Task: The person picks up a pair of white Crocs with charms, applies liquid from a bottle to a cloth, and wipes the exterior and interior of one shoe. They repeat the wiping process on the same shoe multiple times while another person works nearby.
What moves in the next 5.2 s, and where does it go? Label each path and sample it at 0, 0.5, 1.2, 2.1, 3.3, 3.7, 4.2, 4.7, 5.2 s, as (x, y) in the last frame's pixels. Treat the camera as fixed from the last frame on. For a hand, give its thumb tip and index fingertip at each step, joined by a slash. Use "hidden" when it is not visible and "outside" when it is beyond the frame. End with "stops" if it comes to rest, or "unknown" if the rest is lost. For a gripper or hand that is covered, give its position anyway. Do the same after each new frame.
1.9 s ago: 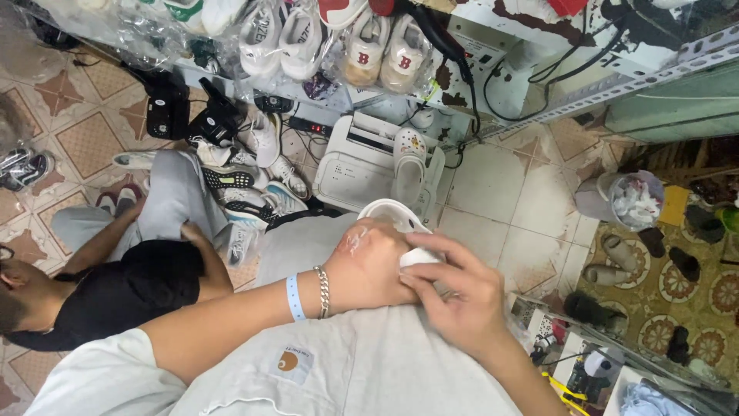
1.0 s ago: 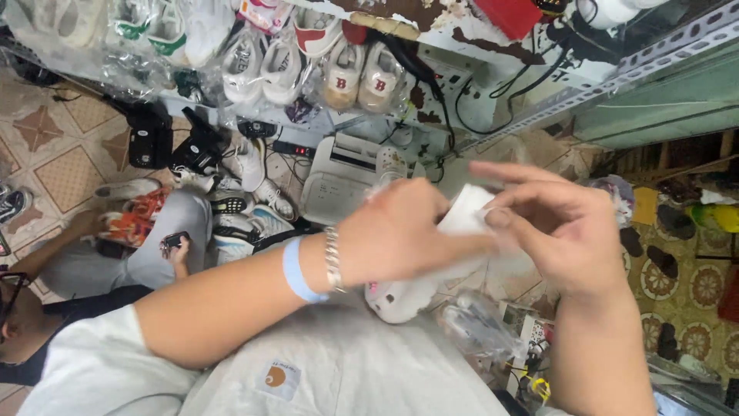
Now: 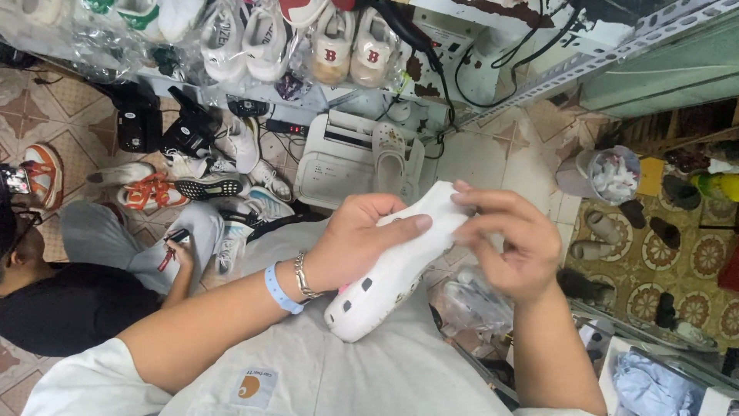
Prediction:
white Croc with pink and red charms: (395, 263) (390, 268) (398, 271) (423, 268) (408, 269) (405, 265) (405, 264) (405, 262) (416, 262)
left hand: (424, 222)/(414, 237) (420, 224)/(409, 240) (425, 227)/(413, 244) (447, 229)/(407, 247) (427, 235)/(414, 261) (428, 231)/(399, 255) (424, 234)/(393, 257) (422, 234)/(393, 258) (410, 236)/(428, 246)
right hand: (454, 231)/(459, 232) (439, 245)/(444, 249) (457, 237)/(458, 239) (446, 266)/(449, 265) (426, 262)/(427, 261) (424, 256)/(426, 256) (435, 259)/(431, 260) (420, 267)/(419, 267) (468, 262)/(475, 260)

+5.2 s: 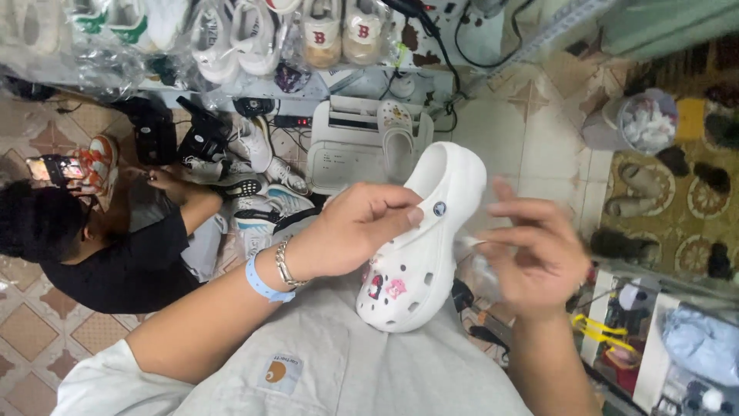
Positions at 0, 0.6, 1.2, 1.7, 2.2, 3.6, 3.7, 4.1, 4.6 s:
white Croc with pink and red charms: (421, 239) (435, 258) (405, 268) (429, 249) (440, 238) (414, 217) (409, 221) (405, 221) (408, 207)
left hand: (412, 214)/(433, 222) (456, 227)/(451, 236) (435, 234)/(422, 244) (423, 249)/(414, 245) (473, 223)/(449, 231) (421, 196)/(426, 210) (420, 196)/(422, 213) (426, 196)/(424, 212) (419, 195)/(419, 204)
right hand: (476, 233)/(483, 230) (449, 299)/(450, 303) (436, 291)/(435, 292) (478, 275)/(472, 273) (490, 253)/(490, 253) (415, 251)/(417, 250) (402, 260)/(404, 261) (407, 259)/(409, 261) (396, 265)/(395, 269)

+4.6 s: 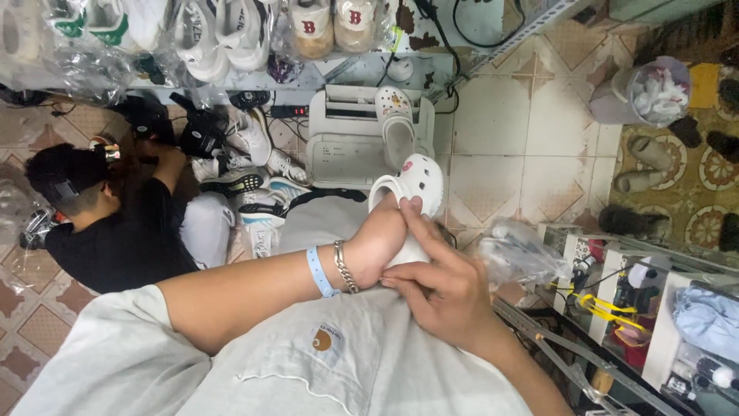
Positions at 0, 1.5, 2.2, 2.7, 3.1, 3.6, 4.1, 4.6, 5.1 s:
white Croc with pink and red charms: (410, 202) (345, 148) stops
white Croc with yellow and rainbow charms: (396, 125) (395, 125) (499, 165) (424, 152) (423, 146) (409, 178) (382, 185) (338, 179) (315, 199)
left hand: (421, 191)/(421, 199) (418, 142)/(393, 137) (484, 247)/(491, 222) (391, 147)/(432, 150) (385, 144)/(436, 147) (381, 163)/(424, 172) (362, 163)/(407, 171) (334, 163)/(375, 182) (318, 176)/(353, 199)
right hand: (400, 267)/(399, 271) (514, 230)/(508, 231) (499, 180)/(493, 170) (497, 135)/(489, 139) (425, 200)/(426, 202) (407, 223)/(404, 227) (382, 223)/(379, 227) (345, 245)/(344, 251) (323, 235)/(326, 237)

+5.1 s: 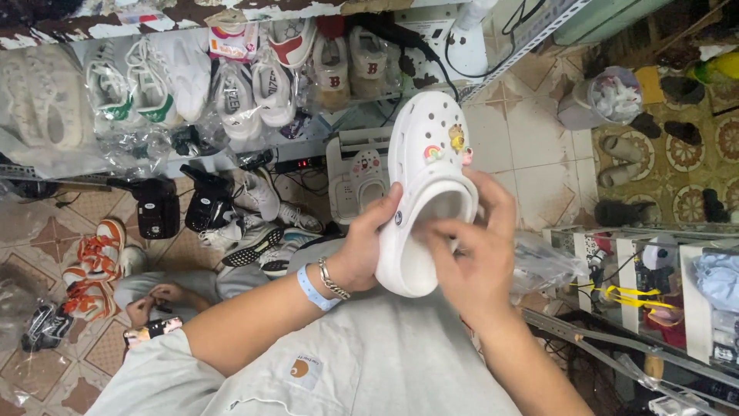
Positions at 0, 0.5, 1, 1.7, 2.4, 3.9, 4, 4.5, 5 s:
white Croc with yellow and rainbow charms: (425, 193) (407, 177) (366, 137) (339, 133) (335, 144) (359, 162) (367, 165) (415, 156) (453, 149)
small white cloth wad: hidden hidden (398, 257) (385, 239) (407, 230) hidden (422, 213) (484, 195) (482, 211)
left hand: (398, 187)/(428, 203) (377, 179)/(406, 198) (336, 172)/(372, 158) (314, 174)/(347, 145) (305, 152)/(335, 122) (336, 151)/(375, 138) (334, 152)/(370, 140) (385, 144)/(442, 142) (432, 138)/(467, 129)
right hand: (418, 234)/(422, 234) (402, 248)/(403, 245) (409, 256)/(406, 252) (395, 235)/(396, 233) (412, 227)/(414, 226) (407, 209)/(406, 219) (420, 206)/(418, 214) (486, 191)/(480, 193) (500, 191)/(500, 207)

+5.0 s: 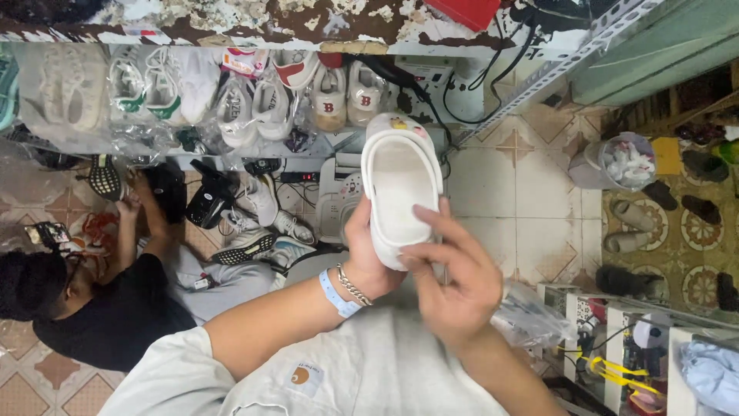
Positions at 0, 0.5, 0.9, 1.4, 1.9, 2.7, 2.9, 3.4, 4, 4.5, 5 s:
white Croc with yellow and rainbow charms: (402, 188) (419, 166) (415, 184) (392, 208) (394, 212) (400, 212) (398, 214) stops
small white cloth wad: (400, 252) (472, 225) hidden hidden hidden hidden hidden hidden hidden hidden hidden
left hand: (380, 175)/(420, 172) (370, 178)/(406, 178) (386, 181)/(423, 193) (380, 197)/(411, 198) (380, 200)/(408, 212) (379, 195)/(406, 212) (379, 197)/(408, 208) (377, 200)/(390, 229) (378, 201)/(400, 225) (377, 202)/(390, 234) (378, 202)/(388, 238)
right hand: (418, 236)/(419, 251) (472, 231)/(485, 222) (423, 213)/(423, 218) (407, 224)/(410, 235) (404, 244)/(406, 253) (408, 237)/(411, 245) (409, 227)/(411, 236) (402, 254)/(403, 261) (405, 253)/(404, 265) (404, 245)/(405, 254) (410, 232)/(408, 242)

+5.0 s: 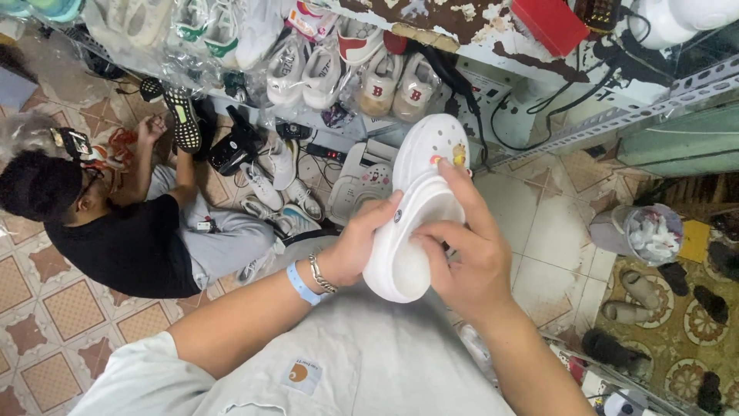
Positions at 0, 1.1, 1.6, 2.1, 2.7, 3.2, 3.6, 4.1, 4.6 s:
white Croc with yellow and rainbow charms: (418, 207) (423, 189) (397, 165) (416, 184) (416, 216) (408, 216) stops
small white cloth wad: hidden hidden (504, 244) hidden hidden hidden hidden (395, 148) (391, 163)
translucent plastic bottle with blue label: hidden hidden hidden hidden outside outside outside (322, 146) (269, 152)
left hand: (398, 193)/(398, 230) (397, 187)/(405, 215) (361, 173)/(404, 168) (396, 180)/(418, 184) (372, 196)/(377, 180) outside outside (346, 160)/(307, 97) (294, 145)/(313, 124)
right hand: (422, 231)/(418, 240) (417, 234)/(412, 242) (511, 242)/(510, 239) (440, 230)/(431, 221) (415, 226)/(427, 234) unknown

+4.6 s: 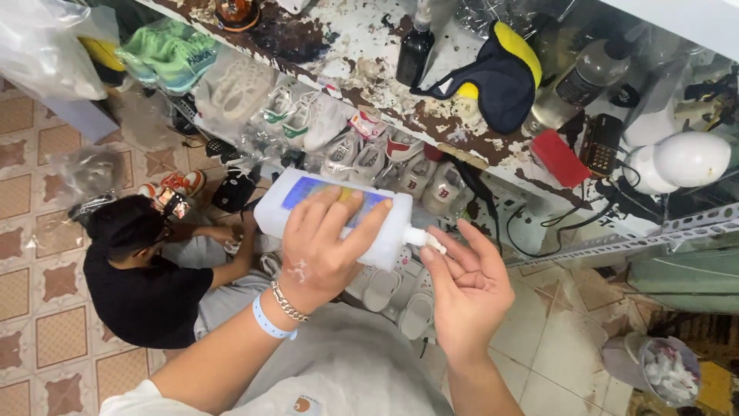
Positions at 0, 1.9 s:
small white cloth wad: (434, 244) (404, 348)
left hand: (369, 216)/(387, 203) (302, 129)/(279, 114)
right hand: (427, 252)/(459, 224) (406, 339)/(408, 353)

